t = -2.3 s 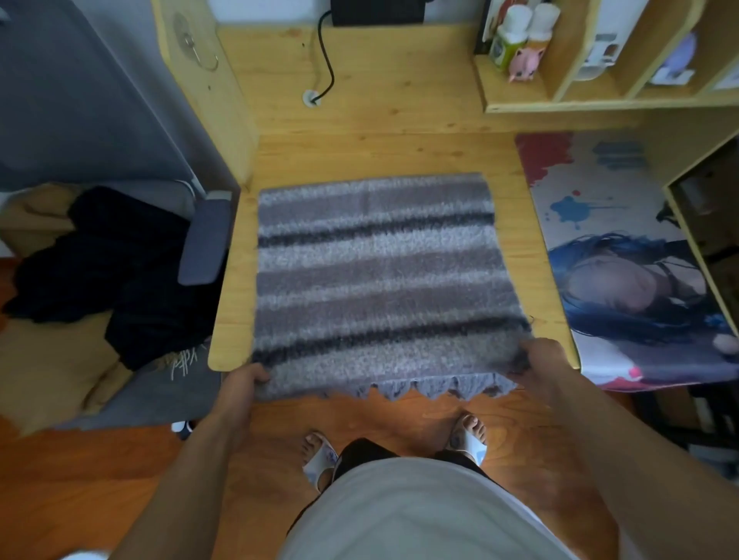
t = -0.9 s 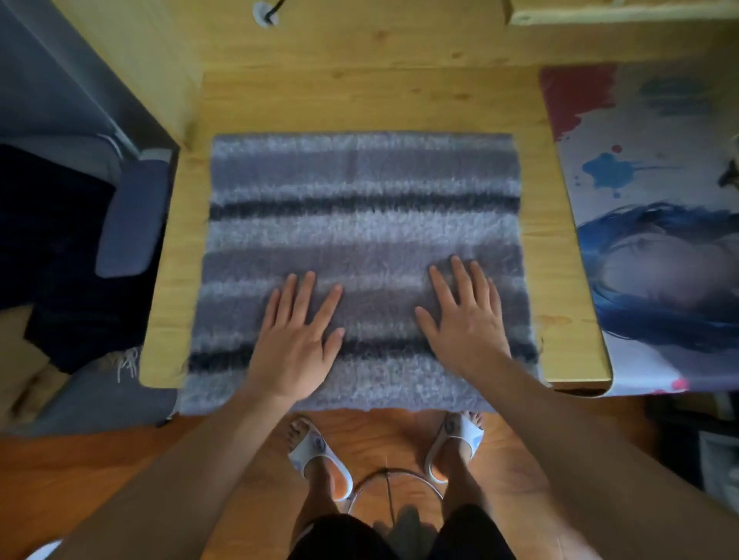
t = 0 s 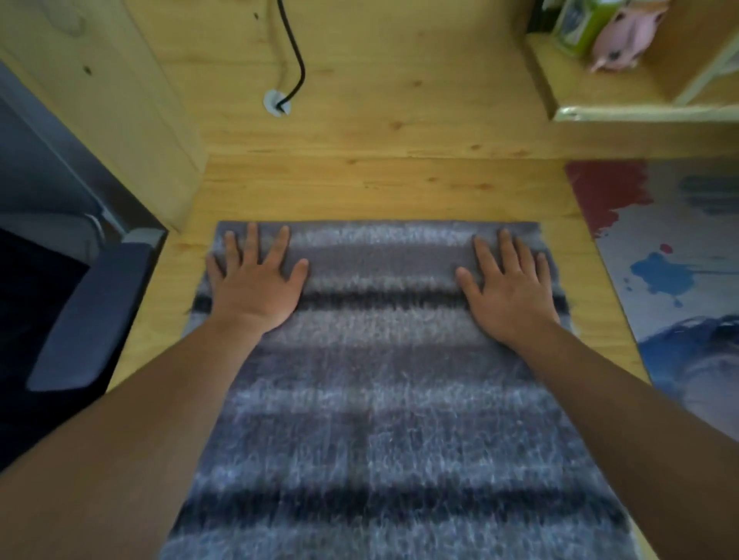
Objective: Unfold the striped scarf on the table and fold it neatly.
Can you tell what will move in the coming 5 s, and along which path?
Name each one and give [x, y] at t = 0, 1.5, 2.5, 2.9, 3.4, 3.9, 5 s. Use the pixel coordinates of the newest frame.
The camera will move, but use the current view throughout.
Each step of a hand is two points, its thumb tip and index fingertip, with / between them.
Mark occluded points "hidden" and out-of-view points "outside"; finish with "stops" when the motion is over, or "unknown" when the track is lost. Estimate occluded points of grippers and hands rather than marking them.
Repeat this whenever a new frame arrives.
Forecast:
gray striped fringed scarf: [381, 369] [382, 351] [395, 363] [420, 379] [414, 395] [408, 400] [411, 438]
left hand: [304, 260]/[281, 230] [368, 251]/[354, 216] [390, 395]/[380, 342] [383, 370]/[372, 315] [411, 384]/[381, 331] outside outside
right hand: [463, 269]/[481, 239] [520, 227]/[539, 244] [460, 275]/[477, 240] [546, 400]/[582, 399] [522, 318]/[562, 277] [472, 388]/[472, 337] outside

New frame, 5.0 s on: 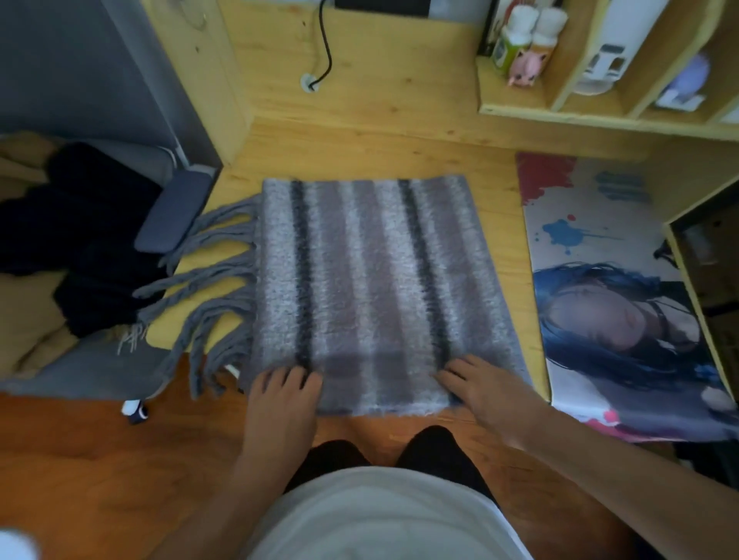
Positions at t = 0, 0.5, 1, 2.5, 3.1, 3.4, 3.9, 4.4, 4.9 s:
gray striped fringed scarf: [369, 294] [373, 311] [368, 306] [369, 289] [379, 282] [376, 312] [385, 307] [363, 276] [359, 273]
left hand: [299, 418]/[307, 399] [256, 268]/[249, 264] [269, 253]/[270, 238] [363, 251]/[362, 230] [363, 265]/[344, 234] [371, 347]/[345, 314] [394, 337]/[389, 298] [367, 250]/[369, 215] [379, 279]/[368, 245]
right hand: [459, 407]/[440, 378] [455, 286]/[479, 277] [458, 261]/[478, 265] [467, 239]/[483, 250] [432, 265]/[448, 243] [471, 249]/[486, 226] [398, 297]/[401, 273] [435, 292]/[463, 292] [465, 290]/[486, 297]

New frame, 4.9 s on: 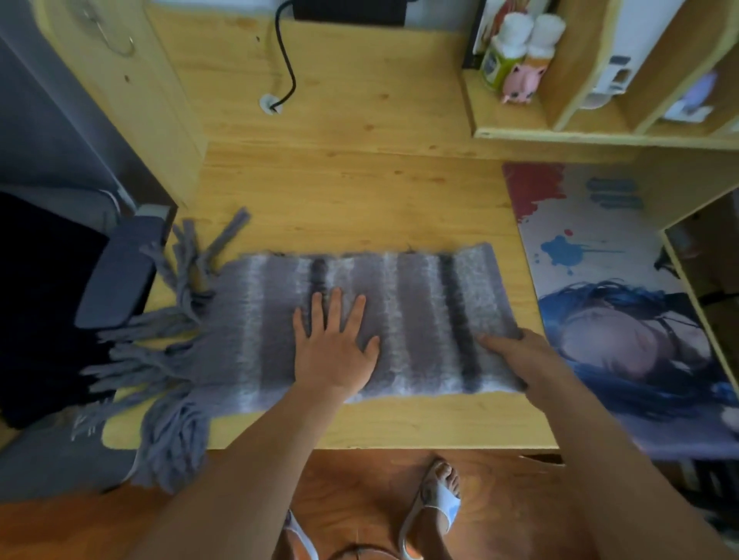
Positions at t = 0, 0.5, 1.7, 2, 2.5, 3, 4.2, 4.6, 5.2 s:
gray striped fringed scarf: [352, 326] [299, 345] [273, 345] [269, 343] [265, 349] [280, 348] [370, 409] [478, 417] outside
left hand: [377, 332]/[359, 291] [239, 333]/[253, 337] [259, 322]/[264, 300] [269, 300]/[251, 239] [291, 340]/[250, 308] [299, 312]/[285, 277] [340, 388]/[267, 365] [374, 396]/[336, 360] outside
right hand: [474, 337]/[495, 336] [389, 304]/[409, 273] [312, 349]/[345, 283] [310, 339]/[348, 288] [279, 300]/[285, 261] [300, 303]/[305, 267] [374, 463]/[402, 429] [508, 433]/[503, 415] outside

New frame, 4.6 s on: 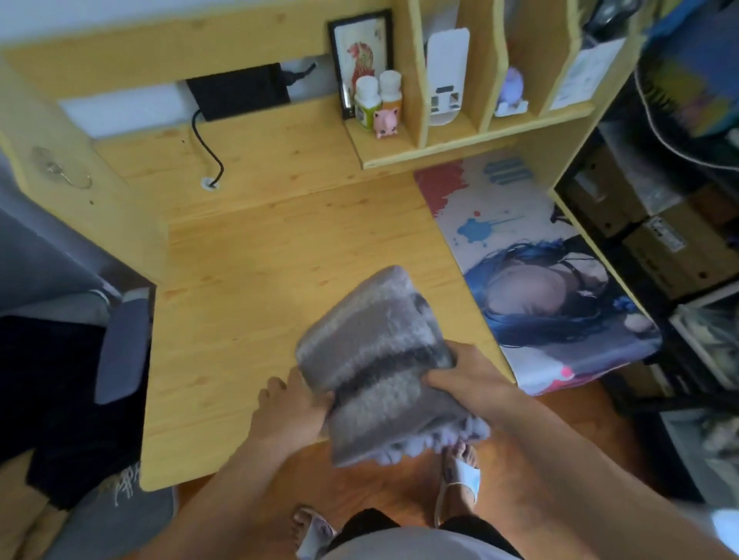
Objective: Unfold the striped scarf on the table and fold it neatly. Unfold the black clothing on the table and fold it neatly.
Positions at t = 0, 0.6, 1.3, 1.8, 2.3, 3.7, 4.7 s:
gray striped fringed scarf: [385, 369] outside [589, 261] [584, 259] [583, 250] [563, 261] [563, 261]
left hand: [334, 384]/[305, 368] [640, 119]/[616, 141] [534, 252]/[492, 256] [566, 253]/[550, 222] [560, 268]/[514, 241] [381, 289]/[383, 290] [66, 424]/[69, 398]
right hand: [425, 378]/[422, 367] outside [578, 244]/[585, 225] [587, 251]/[591, 235] [588, 244]/[592, 229] [380, 269]/[369, 262] [80, 407]/[79, 405]

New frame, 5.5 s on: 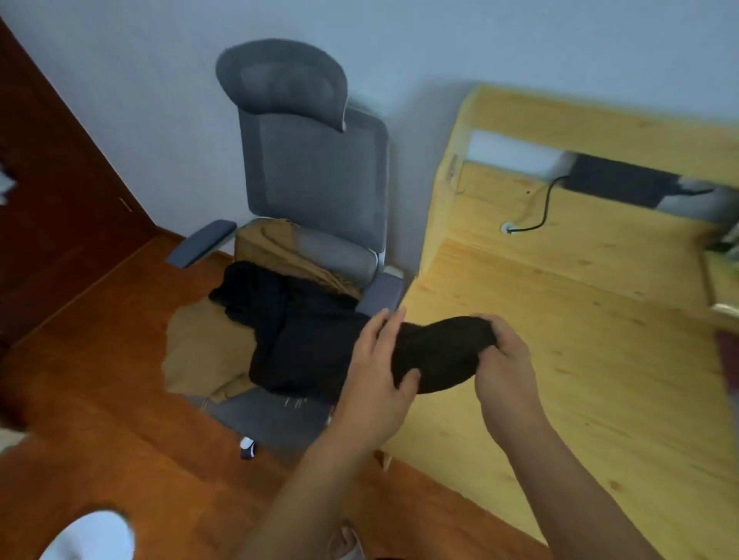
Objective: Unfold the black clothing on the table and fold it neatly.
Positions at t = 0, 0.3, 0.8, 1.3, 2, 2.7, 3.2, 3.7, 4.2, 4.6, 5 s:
black cloth garment: [323, 341] [377, 370] [508, 304] outside outside outside [575, 444] outside [570, 327] [523, 367] [512, 396]
left hand: [419, 366]/[406, 307] [605, 367]/[544, 285] [455, 196]/[465, 199] outside outside [603, 131]/[606, 126] unknown
right hand: [478, 339]/[455, 321] [649, 330]/[644, 327] outside unknown

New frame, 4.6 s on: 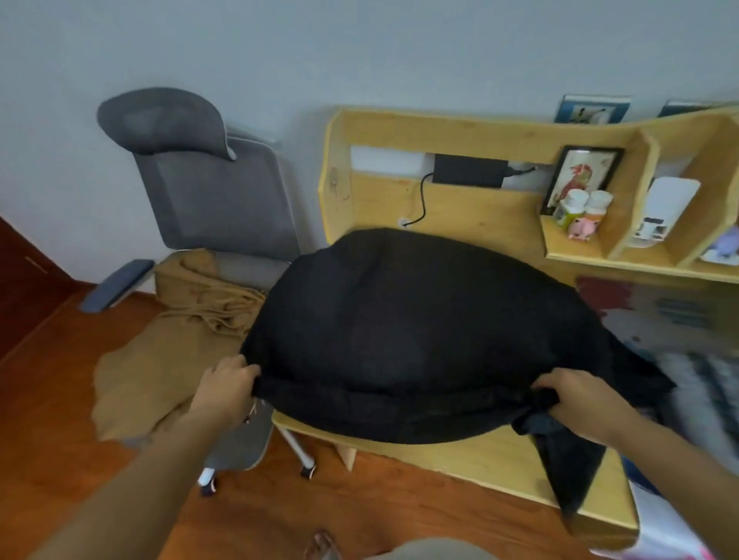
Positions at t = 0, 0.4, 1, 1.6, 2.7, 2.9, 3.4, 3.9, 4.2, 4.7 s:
black cloth garment: [421, 335] [414, 362] [449, 371] [444, 338] [407, 337] [419, 324] [448, 326] [495, 327] [506, 305] outside
left hand: [250, 396]/[258, 377] [188, 365]/[184, 367] [272, 393]/[275, 394] [177, 302]/[185, 304] [249, 350]/[242, 313] [454, 402]/[433, 339] [321, 283]/[333, 280] [575, 274]/[535, 207] [463, 104]/[489, 87] outside
right hand: [557, 410]/[527, 401] [564, 372]/[562, 377] [597, 476]/[603, 431] [485, 422]/[477, 418] [504, 394]/[477, 405] [451, 358]/[433, 360] [597, 315]/[591, 310] [655, 176]/[611, 148] [717, 347]/[708, 334] unknown

